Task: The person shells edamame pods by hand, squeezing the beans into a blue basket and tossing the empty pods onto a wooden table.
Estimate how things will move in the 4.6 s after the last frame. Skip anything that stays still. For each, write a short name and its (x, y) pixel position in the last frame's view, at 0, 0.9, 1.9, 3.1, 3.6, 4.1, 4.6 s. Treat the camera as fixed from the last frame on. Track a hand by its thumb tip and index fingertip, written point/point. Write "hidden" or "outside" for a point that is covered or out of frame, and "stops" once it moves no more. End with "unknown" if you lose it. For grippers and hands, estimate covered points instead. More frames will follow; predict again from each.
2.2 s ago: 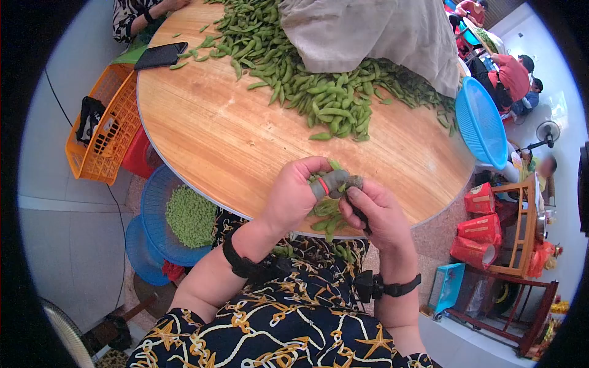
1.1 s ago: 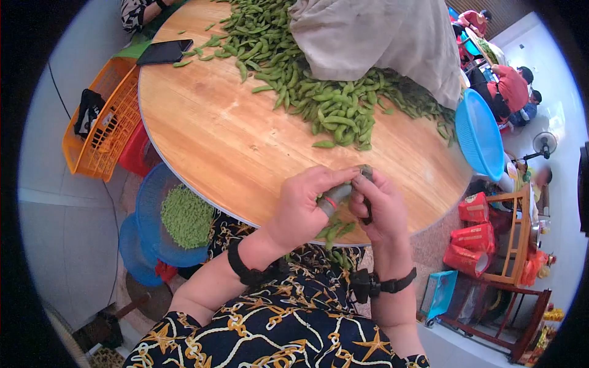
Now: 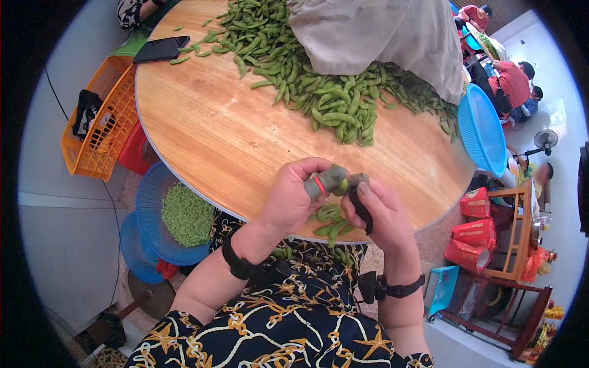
small black-handled knife: (360, 207) (361, 201) (371, 178) (358, 216) (362, 202) (365, 183) (362, 190)
green edamame pod: hidden hidden (348, 169) (337, 172) (339, 180) (345, 177) (347, 168)
handful of shelled beans: (314, 176) (321, 177) (337, 231) (312, 178) (325, 183) (321, 175) (317, 173)
left hand: (335, 175)/(340, 169) (344, 182)/(341, 171) (351, 245)/(363, 240) (342, 179)/(335, 173) (354, 191)/(351, 186) (342, 176)/(348, 159) (337, 174)/(339, 168)
right hand: (358, 184)/(349, 199) (353, 179)/(348, 190) (367, 174)/(365, 162) (355, 197)/(348, 214) (352, 199)/(346, 208) (356, 190)/(350, 192) (345, 188)/(350, 188)

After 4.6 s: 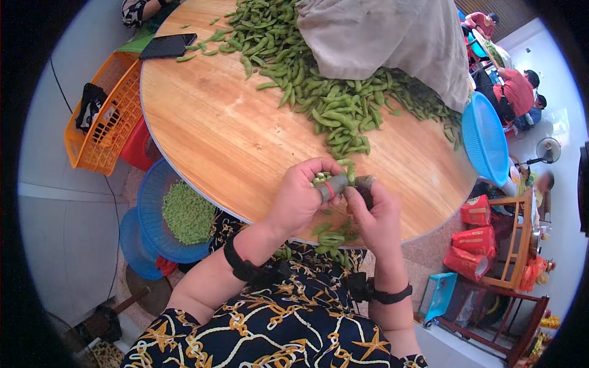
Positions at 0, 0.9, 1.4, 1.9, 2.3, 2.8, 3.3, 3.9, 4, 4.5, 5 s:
small black-handled knife: (365, 196) (369, 209) (365, 204) (366, 208) (366, 211) (367, 214) (365, 220) (351, 207) (353, 205) (365, 198) (376, 192)
green edamame pod: (343, 162) (367, 191) (342, 187) hidden hidden hidden hidden hidden hidden hidden hidden
green edamame pod: hidden hidden hidden hidden hidden (352, 189) (344, 195) (327, 188) (326, 183) hidden hidden
handful of shelled beans: (321, 178) (330, 188) (322, 182) (151, 194) hidden hidden hidden hidden hidden hidden hidden
left hand: (341, 180)/(343, 174) (351, 198)/(352, 190) (338, 189)/(347, 178) (158, 191)/(160, 178) (180, 166)/(177, 147) (349, 178)/(353, 175) (344, 191)/(344, 186) (334, 198)/(332, 184) (327, 193)/(329, 181) (313, 190)/(325, 180) (346, 206)/(355, 183)
right hand: (348, 194)/(353, 194) (354, 202)/(354, 207) (351, 197)/(348, 204) (341, 166)/(361, 172) (356, 163)/(369, 170) (365, 197)/(357, 210) (360, 201)/(353, 215) (337, 201)/(333, 207) (340, 193)/(334, 201) (337, 164)/(339, 155) (362, 194)/(361, 198)

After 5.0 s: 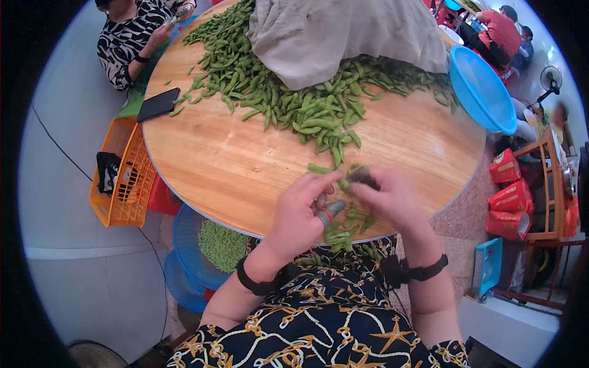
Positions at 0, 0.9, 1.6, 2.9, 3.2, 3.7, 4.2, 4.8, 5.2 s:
small black-handled knife: (366, 181) (360, 220) (354, 198) (362, 208) (350, 208) (350, 220) (360, 212) (369, 187) (352, 209)
green edamame pod: (348, 178) (333, 191) (329, 185) hidden hidden hidden hidden hidden hidden
green edamame pod: hidden hidden hidden (334, 181) (328, 183) (326, 202) (339, 177) (349, 173) hidden
handful of shelled beans: hidden hidden hidden hidden (301, 177) (306, 181) (311, 185) stops
left hand: (339, 203)/(341, 179) (334, 202)/(337, 196) (322, 194)/(329, 180) (327, 181)/(335, 174) (326, 174)/(325, 171) (322, 188)/(324, 192) (339, 187)/(338, 168) (345, 198)/(349, 189) (336, 186)/(335, 181)
right hand: (352, 188)/(354, 191) (349, 200)/(346, 212) (337, 198)/(336, 205) (347, 184)/(342, 196) (342, 190)/(337, 206) (339, 199)/(333, 210) (347, 189)/(343, 196) (358, 179)/(360, 179) (343, 202)/(347, 201)

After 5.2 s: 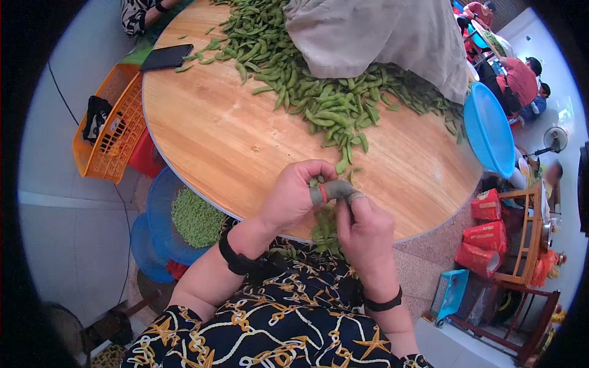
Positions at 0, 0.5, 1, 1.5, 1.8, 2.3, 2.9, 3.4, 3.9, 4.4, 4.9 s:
small black-handled knife: (351, 213) (371, 177) (362, 215) (364, 220) (367, 203) (374, 206) (376, 212) (376, 232) (380, 222) (385, 212) (355, 214)
green edamame pod: hidden (355, 170) (348, 179) (352, 183) (342, 182) (351, 181) (359, 192) hidden hidden hidden hidden
green edamame pod: hidden hidden hidden hidden hidden hidden hidden hidden hidden (360, 175) (337, 172)
handful of shelled beans: (317, 180) (319, 179) (321, 178) (324, 183) (327, 183) (327, 186) (332, 193) hidden hidden hidden (313, 177)
pile of empty edamame pods: (326, 231) (334, 239) (333, 232) (333, 232) (333, 232) (333, 232) (333, 232) (333, 247) (323, 266) hidden hidden
left hand: (342, 187)/(341, 181) (337, 225)/(337, 217) (346, 183)/(348, 176) (348, 192)/(350, 184) (351, 195)/(348, 179) (347, 191)/(348, 173) (348, 199)/(356, 174) (346, 215)/(363, 200) (332, 226)/(337, 223) (343, 181)/(351, 174) (339, 180)/(339, 167)
right hand: (343, 204)/(348, 204) (364, 175)/(369, 171) (358, 192)/(348, 199) (361, 195)/(350, 199) (351, 194)/(346, 198) (368, 183)/(362, 189) (368, 182)/(363, 189) (373, 186)/(368, 192) (352, 230)/(361, 225) (367, 187)/(362, 192) (351, 188)/(343, 204)

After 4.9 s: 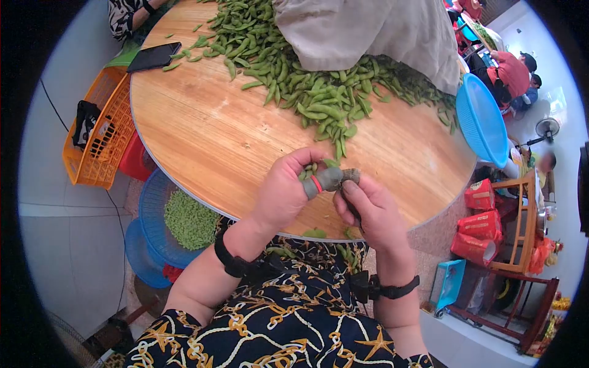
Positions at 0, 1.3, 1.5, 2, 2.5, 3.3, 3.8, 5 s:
small black-handled knife: (352, 208) (347, 233) (369, 135) (382, 168) (351, 212) (352, 201) (362, 159) (350, 216)
green edamame pod: (332, 166) (317, 257) hidden hidden hidden hidden hidden hidden
green edamame pod: hidden hidden hidden (362, 157) (331, 184) (337, 167) hidden hidden
left hand: (334, 174)/(334, 160) (315, 155)/(326, 162) (309, 154)/(318, 146) (328, 172)/(334, 158) (325, 175)/(328, 163) (338, 180)/(336, 166) (309, 160)/(317, 144) (336, 183)/(334, 180)
right hand: (347, 181)/(340, 198) (341, 213)/(341, 206) (359, 135)/(365, 129) (363, 167)/(371, 161) (347, 190)/(335, 203) (346, 180)/(342, 192) (347, 157)/(351, 155) (343, 193)/(338, 206)

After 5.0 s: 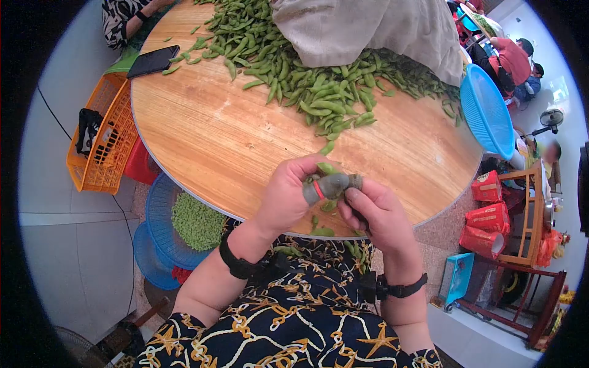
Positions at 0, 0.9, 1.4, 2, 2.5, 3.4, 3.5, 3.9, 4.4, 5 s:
small black-handled knife: (357, 213) (367, 191) (361, 210) (395, 175) (349, 190) (349, 194) (349, 195) (345, 204) (350, 222) (363, 180)
green edamame pod: (327, 169) (338, 166) (336, 164) hidden hidden hidden hidden hidden hidden hidden
green edamame pod: hidden hidden hidden (376, 152) (337, 169) (340, 169) (339, 172) (341, 171) (298, 250) hidden
handful of shelled beans: (311, 178) (321, 177) (315, 170) (310, 168) (307, 167) (309, 172) (309, 173) (310, 175) hidden hidden
left hand: (342, 181)/(340, 177) (347, 188)/(340, 167) (336, 175)/(341, 167) (330, 169)/(341, 162) (333, 167)/(336, 158) (329, 166)/(331, 160) (330, 171)/(332, 163) (336, 180)/(338, 170) (175, 179)/(180, 164) (274, 205)/(289, 179)
right hand: (349, 191)/(344, 204) (349, 189)/(350, 189) (347, 183)/(343, 192) (382, 170)/(379, 171) (343, 182)/(351, 185) (341, 186)/(350, 191) (343, 186)/(351, 193) (339, 196)/(349, 203) (330, 242)/(334, 235) (347, 176)/(344, 178)

